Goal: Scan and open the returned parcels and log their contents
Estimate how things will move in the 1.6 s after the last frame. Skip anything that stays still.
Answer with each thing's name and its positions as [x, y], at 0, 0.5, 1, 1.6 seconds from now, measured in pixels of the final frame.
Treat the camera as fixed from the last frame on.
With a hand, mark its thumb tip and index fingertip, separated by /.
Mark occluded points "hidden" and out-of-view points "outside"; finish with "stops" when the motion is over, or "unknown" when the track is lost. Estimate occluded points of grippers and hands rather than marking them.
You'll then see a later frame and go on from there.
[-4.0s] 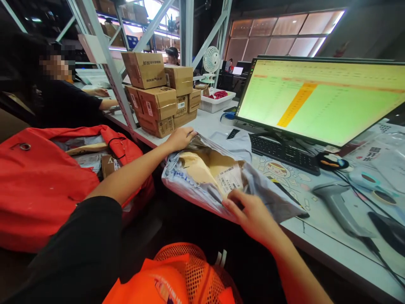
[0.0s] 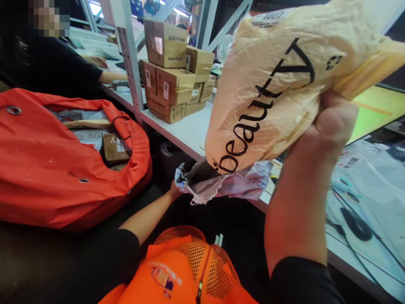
grey plastic mailer bag: hidden [215, 189] [208, 228] [192, 215]
cream beauty mailer parcel: [285, 89] hidden hidden [217, 138]

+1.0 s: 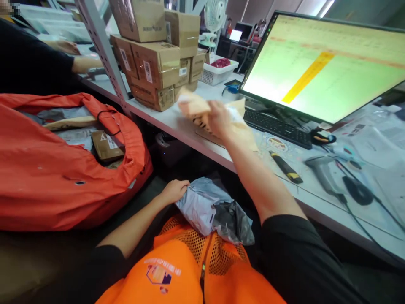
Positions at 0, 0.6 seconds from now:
grey plastic mailer bag: [212, 211] [195, 202]
left hand: [185, 186]/[190, 189] [174, 178]/[176, 178]

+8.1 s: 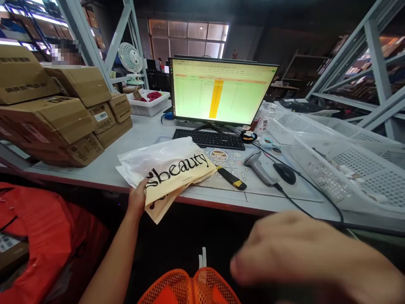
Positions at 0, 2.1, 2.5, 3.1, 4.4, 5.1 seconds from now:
yellow and white product pouch: [166, 167] [141, 137] [192, 164] [190, 177] [193, 179] [193, 179]
yellow and white product pouch: [161, 204] [154, 181] [136, 164] stops
grey barcode scanner: [259, 167] hidden [291, 149] [206, 177] [154, 156] [253, 164]
left hand: [148, 178]/[147, 175] [114, 137]/[125, 140] [202, 196]/[203, 192] [178, 223]/[186, 218] [137, 185]/[133, 171] unknown

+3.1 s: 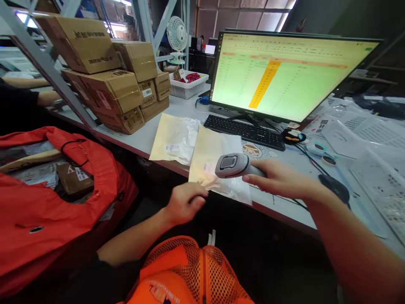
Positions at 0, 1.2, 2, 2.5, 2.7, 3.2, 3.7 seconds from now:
grey barcode scanner: [239, 167] [190, 137] [294, 168] [296, 179] stops
black computer mouse: [335, 187] [335, 187] [335, 187] [324, 177] [340, 177] [348, 184] [352, 182]
left hand: [204, 200]/[210, 199] [170, 160]/[168, 147] unknown
right hand: [239, 179]/[245, 178] [190, 148]/[196, 145] [289, 175]/[294, 172] [307, 172]/[325, 168] [318, 176]/[335, 168] [326, 184]/[334, 177] [329, 184]/[334, 178]

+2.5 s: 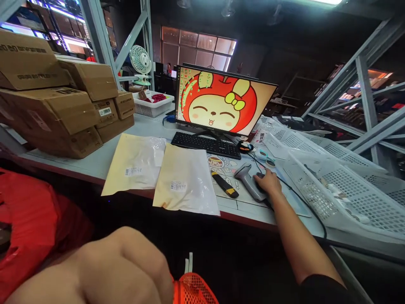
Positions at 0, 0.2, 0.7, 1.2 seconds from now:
black computer mouse: [261, 178] [270, 176] [277, 180] [278, 178]
right hand: [255, 174]/[266, 169] [263, 176]/[272, 168] [269, 182]/[272, 175] [270, 181]/[273, 176]

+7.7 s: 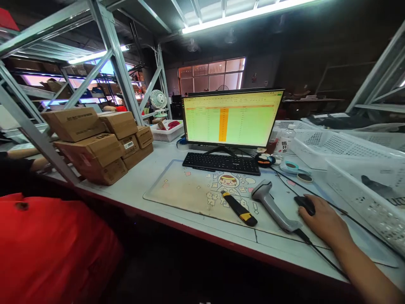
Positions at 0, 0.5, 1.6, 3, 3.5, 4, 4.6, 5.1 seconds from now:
grey barcode scanner: [273, 206] [273, 206] [273, 206] [251, 176] [227, 173] [268, 197] [266, 184] [266, 184]
black computer mouse: [306, 204] [303, 205] [298, 210] stops
cream mailer parcel with white label: hidden [159, 194] [176, 200] [185, 211] [183, 213] stops
right hand: [299, 204]/[301, 196] [298, 202]/[301, 195] [190, 191]/[187, 187] [244, 181]/[254, 187] [223, 180]/[232, 185] [258, 186]/[270, 188] [233, 173]/[237, 170] [233, 194]/[235, 186]

